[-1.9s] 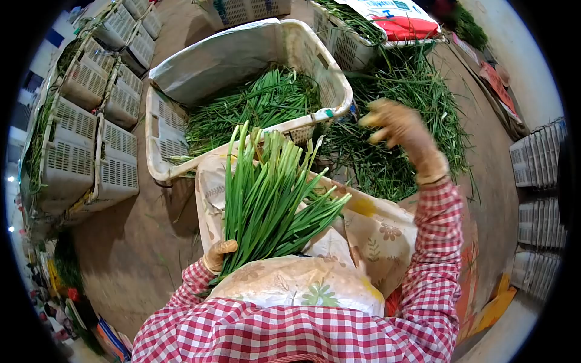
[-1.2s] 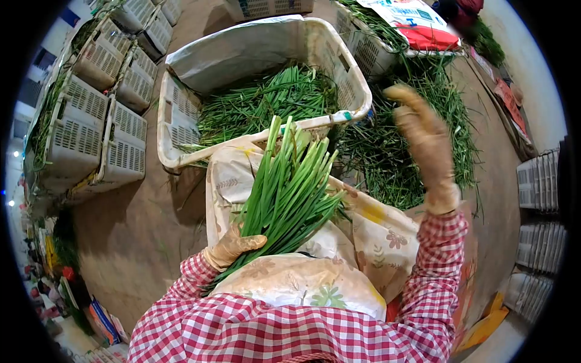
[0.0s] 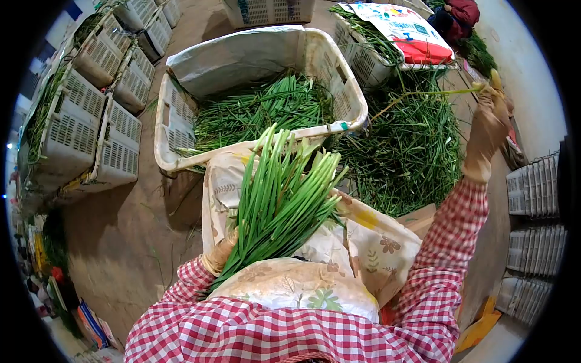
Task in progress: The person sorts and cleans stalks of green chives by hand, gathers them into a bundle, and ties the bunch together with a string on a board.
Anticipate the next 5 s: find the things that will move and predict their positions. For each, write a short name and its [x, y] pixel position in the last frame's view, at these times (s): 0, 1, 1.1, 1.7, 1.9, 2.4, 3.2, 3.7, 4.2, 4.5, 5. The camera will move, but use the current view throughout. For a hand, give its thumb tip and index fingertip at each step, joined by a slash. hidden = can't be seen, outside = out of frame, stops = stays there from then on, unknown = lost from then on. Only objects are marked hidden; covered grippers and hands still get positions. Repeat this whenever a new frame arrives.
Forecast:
bunch of green chives: [277, 201] [295, 207] [293, 205] [294, 210] [292, 209] [296, 220] [293, 208] [294, 208] [286, 205] [281, 208] [279, 209]
left hand: [235, 228]/[252, 221] [260, 257]/[274, 236] [262, 258]/[274, 244] [261, 244]/[272, 226] [254, 242]/[268, 229] [268, 258]/[272, 233] [270, 254]/[271, 220] [267, 265]/[275, 224] [269, 255]/[272, 219] [277, 258]/[277, 220] [247, 244]/[261, 222]
right hand: [491, 80]/[483, 71] [412, 113]/[413, 107] [404, 105]/[407, 91] [360, 120]/[349, 124] [421, 88]/[429, 73] [307, 171]/[317, 169] [355, 159]/[349, 145] [323, 175]/[322, 168] [415, 117]/[418, 98] [306, 204]/[317, 189] [296, 241]/[301, 237]

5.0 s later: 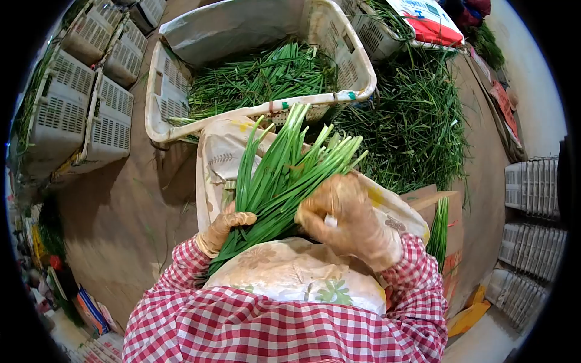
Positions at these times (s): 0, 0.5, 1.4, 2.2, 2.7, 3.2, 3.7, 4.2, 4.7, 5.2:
bunch of green chives: [281, 181] [280, 184] [289, 179] [282, 178] [292, 172] [294, 167] [280, 165] [274, 171] [272, 172] [270, 167]
left hand: [247, 221]/[261, 195] [259, 221]/[267, 208] [275, 220]/[281, 195] [266, 215]/[271, 187] [253, 198]/[267, 195] [257, 214]/[265, 192] [260, 219]/[257, 178] [241, 230]/[245, 201] [235, 228]/[238, 204] [236, 219]/[242, 196]
right hand: [304, 219]/[309, 215] [316, 173]/[322, 149] [377, 138]/[376, 131] [369, 184]/[365, 174] [344, 170]/[325, 154] [398, 145]/[393, 133] [370, 152]/[369, 140] [344, 168]/[342, 159] [414, 120]/[420, 112] [336, 159]/[335, 155]

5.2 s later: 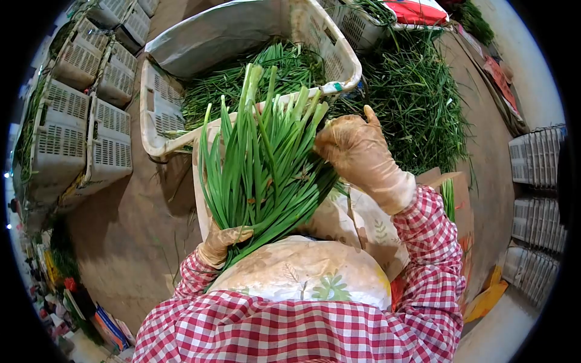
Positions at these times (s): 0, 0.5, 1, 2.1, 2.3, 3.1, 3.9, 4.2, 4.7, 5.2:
bunch of green chives: [263, 168] [262, 169] [264, 163] [276, 164] [263, 166] [271, 170] [278, 173] [280, 172] [264, 167] [266, 171]
yellowed chive leaf: hidden hidden [260, 220] [297, 175] hidden hidden hidden hidden hidden hidden
left hand: [235, 222]/[239, 199] [231, 218]/[236, 197] [228, 201]/[247, 183] [231, 183]/[252, 169] [220, 192]/[237, 175] [222, 192]/[244, 178] [237, 196]/[260, 184] [238, 198]/[261, 185] [232, 187]/[257, 175] [223, 185]/[253, 173]
right hand: [323, 151]/[321, 146] [387, 96]/[390, 97] [281, 212]/[286, 209] [549, 102]/[498, 28] [446, 63]/[449, 52] [472, 194]/[435, 195] [357, 152]/[353, 152] [396, 119]/[390, 122] [302, 181]/[292, 151] [273, 227]/[277, 225]

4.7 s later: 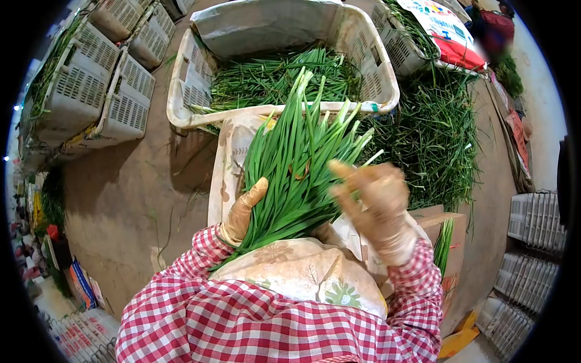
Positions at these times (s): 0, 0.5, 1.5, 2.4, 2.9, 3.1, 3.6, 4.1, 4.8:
bunch of green chives: [298, 168] [297, 171] [347, 189] [329, 194] [327, 188] [323, 187] [329, 187] [336, 207] [316, 189]
left hand: [262, 179]/[287, 173] [252, 175]/[282, 170] [298, 218]/[333, 214] [276, 176]/[302, 182] [269, 187]/[293, 186] [261, 193]/[287, 187] [275, 231]/[301, 196] [301, 254]/[314, 209] [292, 236]/[298, 201]
right hand: [336, 191]/[337, 162] [303, 228]/[307, 228] [358, 158]/[335, 147] [409, 113]/[394, 117] [385, 162]/[377, 153] [372, 167]/[370, 152] [386, 168]/[387, 166] [429, 184]/[406, 96] [416, 144]/[407, 138]

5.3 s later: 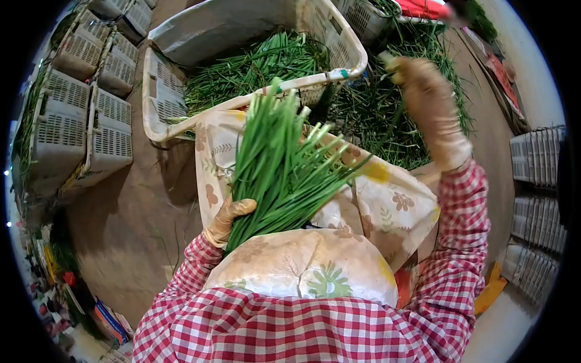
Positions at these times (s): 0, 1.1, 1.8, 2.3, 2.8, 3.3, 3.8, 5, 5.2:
bunch of green chives: [280, 172] [273, 173] [271, 175] [267, 173] [360, 119] [436, 138] [423, 196] [363, 140] [351, 138]
left hand: [247, 206]/[255, 186] [218, 196]/[240, 185] [218, 197]/[241, 187] [217, 199]/[239, 187] [327, 167]/[328, 120] [324, 107]/[341, 111] [384, 109]/[382, 110] [343, 76]/[376, 63] [341, 74]/[367, 46]
right hand: [404, 71]/[395, 65] [363, 136]/[334, 133] [425, 96]/[415, 102] [394, 151]/[381, 147] [321, 158]/[311, 152] [435, 139]/[418, 144] [418, 215]/[413, 197] [384, 121]/[380, 118] [373, 117]/[349, 134]

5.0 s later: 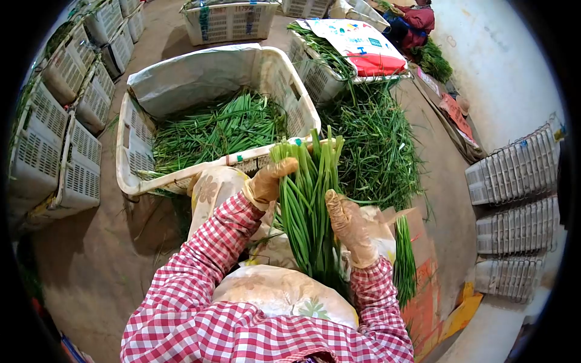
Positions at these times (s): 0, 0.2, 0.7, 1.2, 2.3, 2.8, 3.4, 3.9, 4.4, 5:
bunch of green chives: [310, 209] [301, 209] [312, 214] [307, 215] [263, 63] [288, 182] [324, 152] [459, 147] [443, 274] [405, 252]
left hand: [294, 162]/[323, 143] [292, 164]/[317, 129] [315, 173]/[337, 144] [309, 173]/[327, 155] outside [306, 231]/[306, 225] [354, 211]/[360, 201] [447, 97]/[450, 72] [426, 158]/[422, 159] [135, 140]/[143, 140]
right hand: [328, 192]/[326, 186] [319, 189]/[300, 202] [294, 143]/[295, 117] [319, 146]/[321, 144] [430, 156]/[437, 149] [396, 204]/[397, 197] [330, 223]/[354, 175] [436, 196]/[516, 166] [437, 270]/[452, 251] [400, 253]/[421, 235]

